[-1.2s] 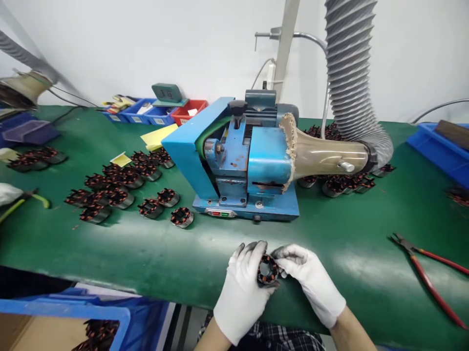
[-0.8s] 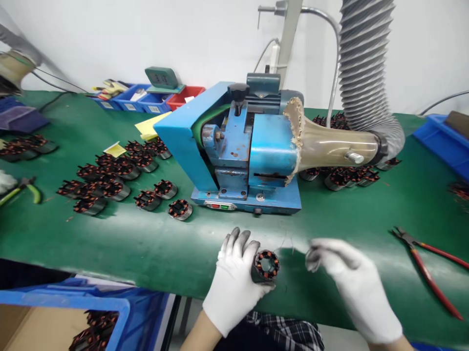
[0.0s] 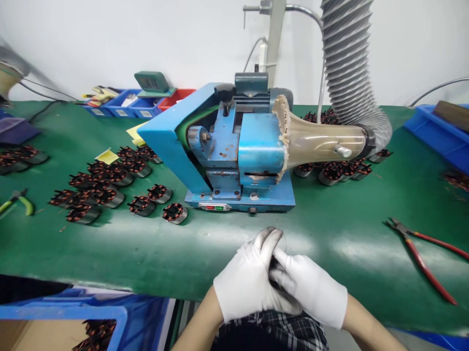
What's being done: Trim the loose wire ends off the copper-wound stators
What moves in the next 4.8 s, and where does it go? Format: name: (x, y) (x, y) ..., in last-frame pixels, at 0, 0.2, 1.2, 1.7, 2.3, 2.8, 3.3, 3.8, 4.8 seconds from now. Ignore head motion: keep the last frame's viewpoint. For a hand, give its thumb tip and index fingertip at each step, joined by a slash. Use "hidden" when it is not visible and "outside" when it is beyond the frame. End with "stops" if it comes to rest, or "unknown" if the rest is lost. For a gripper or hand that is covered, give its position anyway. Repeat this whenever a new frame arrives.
copper-wound stator: (273, 265) (275, 267) (274, 255) (276, 256) (268, 262) (279, 283) (282, 284) (277, 286) (279, 267)
red-handled cutting pliers: (416, 244) (416, 244) (416, 244) (416, 244) (416, 244) (416, 244) (416, 244) (416, 244) (430, 247)
left hand: (293, 310)/(280, 229) (289, 294)/(284, 232) (275, 265)/(281, 266) (275, 265)/(282, 265) (267, 283)/(268, 244) (267, 288)/(280, 264) (267, 288)/(282, 257) (273, 296)/(285, 276) (285, 272)/(291, 270)
right hand: (275, 269)/(264, 248) (280, 269)/(269, 244) (296, 257)/(293, 255) (303, 265)/(292, 260) (293, 262)/(278, 255) (294, 272)/(298, 289) (297, 273)/(305, 294) (297, 266)/(294, 281) (390, 237)/(421, 235)

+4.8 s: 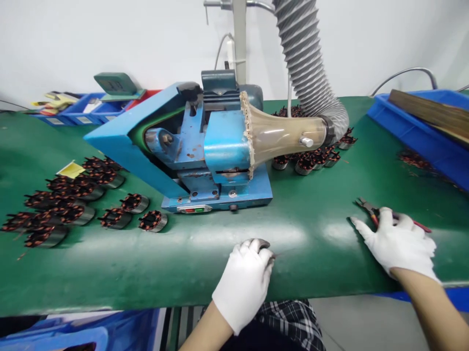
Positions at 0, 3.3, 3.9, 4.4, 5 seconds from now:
copper-wound stator: (258, 259) (302, 178) stops
copper-wound stator: (152, 221) (202, 251) (257, 258) (250, 254) (250, 255)
left hand: (266, 262)/(272, 260) (210, 268)/(203, 249) (256, 273)/(247, 231) (260, 269)/(243, 237) (252, 267)/(247, 244)
right hand: (357, 215)/(383, 210) (264, 252)/(260, 234) (255, 260)/(248, 244) (290, 235)/(292, 232) (274, 245)/(271, 252)

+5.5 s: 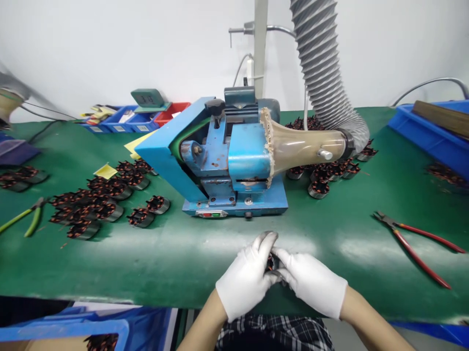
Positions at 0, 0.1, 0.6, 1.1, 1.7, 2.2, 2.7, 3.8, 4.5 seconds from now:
copper-wound stator: (272, 262) (271, 265) (272, 258) (273, 259) (264, 262) (268, 277) (269, 270) (266, 271) (278, 270)
red-handled cutting pliers: (406, 236) (406, 236) (406, 236) (406, 236) (406, 236) (406, 236) (406, 236) (406, 236) (379, 271)
left hand: (275, 274)/(278, 235) (272, 271)/(281, 247) (275, 266)/(281, 267) (275, 264)/(281, 263) (269, 283)/(265, 248) (265, 286)/(269, 252) (271, 284)/(271, 251) (269, 287)/(273, 260) (282, 269)/(288, 272)
right hand: (282, 269)/(267, 251) (281, 266)/(272, 260) (293, 247)/(296, 262) (294, 263)/(284, 259) (296, 260)/(275, 255) (285, 264)/(291, 277) (287, 263)/(283, 266) (329, 259)/(312, 261) (357, 265)/(354, 260)

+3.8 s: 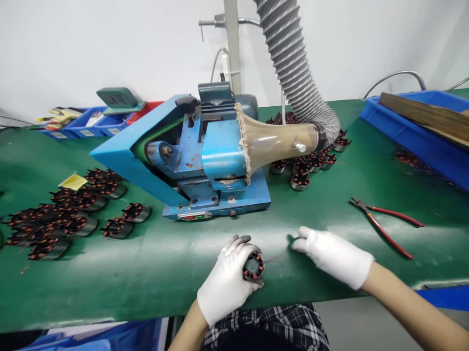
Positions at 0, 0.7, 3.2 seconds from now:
copper-wound stator: (253, 266) (264, 263) (282, 224)
red-handled cutting pliers: (379, 217) (354, 252) hidden
left hand: (257, 281)/(259, 255) (268, 263)/(274, 265) (281, 262)/(279, 231)
right hand: (312, 246)/(297, 250) (337, 250)/(334, 245) unknown

